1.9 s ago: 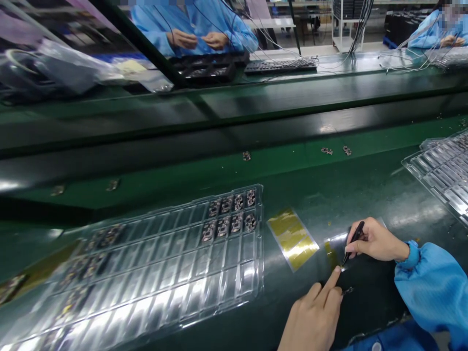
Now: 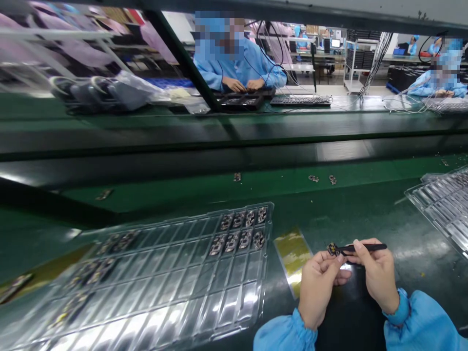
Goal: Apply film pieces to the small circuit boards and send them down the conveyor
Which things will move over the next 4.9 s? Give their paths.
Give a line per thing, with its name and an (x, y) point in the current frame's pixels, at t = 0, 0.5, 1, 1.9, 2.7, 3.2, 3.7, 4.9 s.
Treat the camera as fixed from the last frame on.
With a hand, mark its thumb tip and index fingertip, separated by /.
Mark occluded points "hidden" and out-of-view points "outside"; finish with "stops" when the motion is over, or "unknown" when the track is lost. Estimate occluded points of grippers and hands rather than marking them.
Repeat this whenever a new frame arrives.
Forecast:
black tweezers: (363, 248) (362, 249) (362, 250) (364, 251) (364, 252) (364, 254) (381, 240) (377, 232)
small circuit board: (334, 251) (334, 251) (335, 250) (337, 252) (336, 252) (335, 254) (299, 225) hidden
small circuit board: (313, 178) (313, 178) (313, 178) (313, 178) (313, 178) (313, 178) (313, 178) (204, 165)
left hand: (345, 255)/(341, 259) (346, 255)/(340, 261) (347, 258)/(338, 249) (338, 252)/(337, 250) (340, 254)/(338, 251) (336, 254)/(336, 259) (295, 223)/(297, 226) (206, 154)/(211, 156)
right hand: (356, 243)/(355, 246) (355, 244)/(354, 247) (355, 246)/(353, 249) (354, 248)/(353, 250) (356, 247)/(354, 250) (355, 251)/(351, 253) (367, 242)/(366, 231) (368, 234)/(363, 227)

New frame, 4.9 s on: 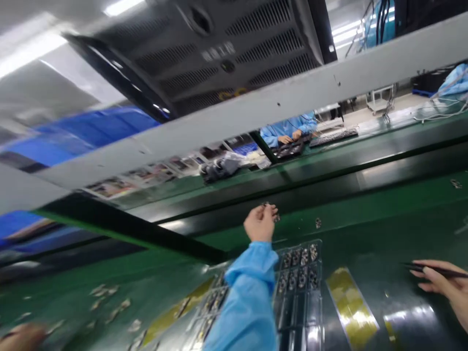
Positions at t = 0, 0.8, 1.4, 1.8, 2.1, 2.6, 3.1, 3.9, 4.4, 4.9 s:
black tweezers: (436, 270) (410, 297) (411, 297) (412, 294) (412, 294) (410, 298) (411, 297) (411, 287) stops
small circuit board: (273, 212) outside outside outside outside outside outside (379, 295) (372, 293) (374, 292)
left hand: (273, 202)/(276, 202) outside outside outside outside outside outside (387, 298)/(378, 283) stops
right hand: (424, 273)/(417, 262) (400, 301)/(405, 301) (399, 300)/(407, 301) (401, 293)/(408, 297) (402, 293)/(408, 294) (399, 301)/(406, 301) (400, 297)/(408, 300) (405, 281)/(405, 284) (406, 283)/(406, 287) (405, 285)/(405, 288)

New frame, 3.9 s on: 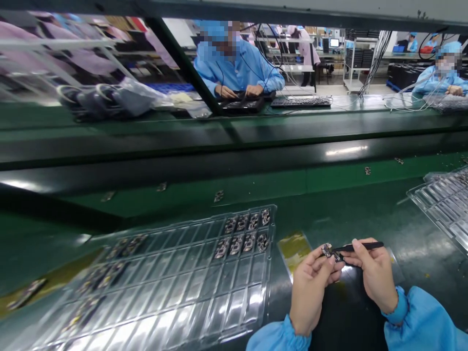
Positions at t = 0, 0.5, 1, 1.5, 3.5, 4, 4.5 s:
black tweezers: (359, 247) (359, 250) (358, 250) (358, 265) (371, 217) hidden hidden
small circuit board: (331, 253) (324, 252) (327, 250) (325, 254) hidden hidden (224, 188)
small circuit board: (219, 196) (219, 196) (219, 196) (219, 196) hidden hidden (272, 243)
left hand: (336, 258)/(330, 248) (332, 257)/(326, 248) (333, 257)/(327, 249) (331, 257)/(327, 257) unknown
right hand: (354, 242)/(353, 246) (355, 244)/(354, 248) (354, 246)/(353, 249) (351, 266)/(346, 260) (373, 211)/(370, 216) unknown

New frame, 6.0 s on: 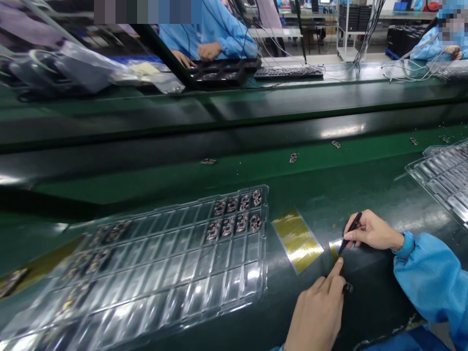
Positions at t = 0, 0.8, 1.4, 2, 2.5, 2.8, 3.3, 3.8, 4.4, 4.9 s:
black tweezers: (350, 233) (354, 226) (346, 234) (346, 235) (356, 235) (364, 221) (380, 213) (372, 212) (351, 236) (351, 236)
small circuit board: (348, 287) (318, 241) (319, 242) (320, 242) (309, 241) (281, 172) (261, 160) stops
small circuit board: (293, 157) (293, 157) (293, 157) (293, 157) (293, 157) (293, 157) (242, 159) (228, 137) (351, 291) (350, 288)
left hand: (334, 294)/(344, 295) (329, 244)/(325, 236) (327, 244)/(327, 238) (323, 243)/(326, 238) (309, 242)/(314, 238) (283, 169)/(284, 169) (242, 166)/(238, 168) (229, 146)/(232, 150) (337, 298)/(339, 300) (337, 296)/(340, 299)
right hand: (342, 238)/(347, 237) (353, 222)/(352, 223) (339, 232)/(337, 233) (338, 233)/(336, 235) (347, 237)/(342, 228) (355, 221)/(350, 214) (366, 213)/(362, 206) (365, 212)/(359, 211) (344, 240)/(345, 240) (343, 240)/(347, 240)

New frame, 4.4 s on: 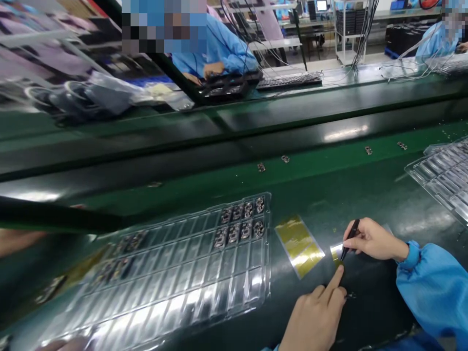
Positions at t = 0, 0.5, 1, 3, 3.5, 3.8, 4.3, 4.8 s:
black tweezers: (350, 240) (350, 240) (360, 210) (367, 223) (374, 219) (371, 216) (367, 212) (349, 243)
small circuit board: (351, 295) (350, 292) hidden (311, 222) (271, 166) stops
small circuit board: (286, 159) (286, 159) (286, 159) (286, 159) (283, 168) (280, 175) (276, 187) (354, 304)
right hand: (343, 244)/(344, 245) (341, 245)/(346, 244) (360, 206)/(360, 210) (354, 226)/(351, 218) (362, 218)/(359, 212) unknown

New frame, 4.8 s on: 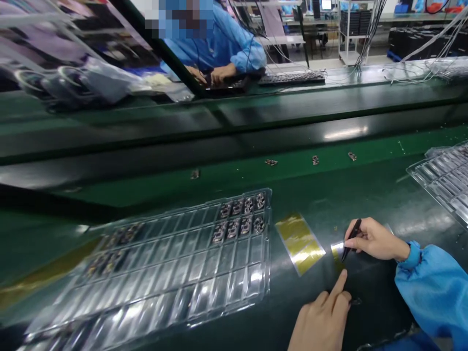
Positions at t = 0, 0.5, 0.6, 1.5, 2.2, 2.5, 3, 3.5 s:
black tweezers: (351, 241) (353, 240) (353, 239) (353, 227) (350, 229) (349, 230) (349, 236) (364, 222)
small circuit board: (355, 301) (355, 291) (354, 290) (326, 233) (324, 234) (322, 235) (321, 237) (241, 177)
left hand: (339, 306)/(345, 306) (343, 300)/(348, 302) (345, 299)/(350, 301) (330, 238)/(318, 227) (330, 237)/(322, 231) (328, 237)/(321, 232) (321, 236)/(320, 236) (245, 175)/(245, 176)
right hand: (344, 244)/(345, 244) (344, 245)/(348, 244) (346, 241)/(350, 241) (349, 223)/(348, 225) (344, 226)/(343, 227) (343, 228)/(341, 229) (340, 236)/(337, 235) (354, 225)/(352, 221)

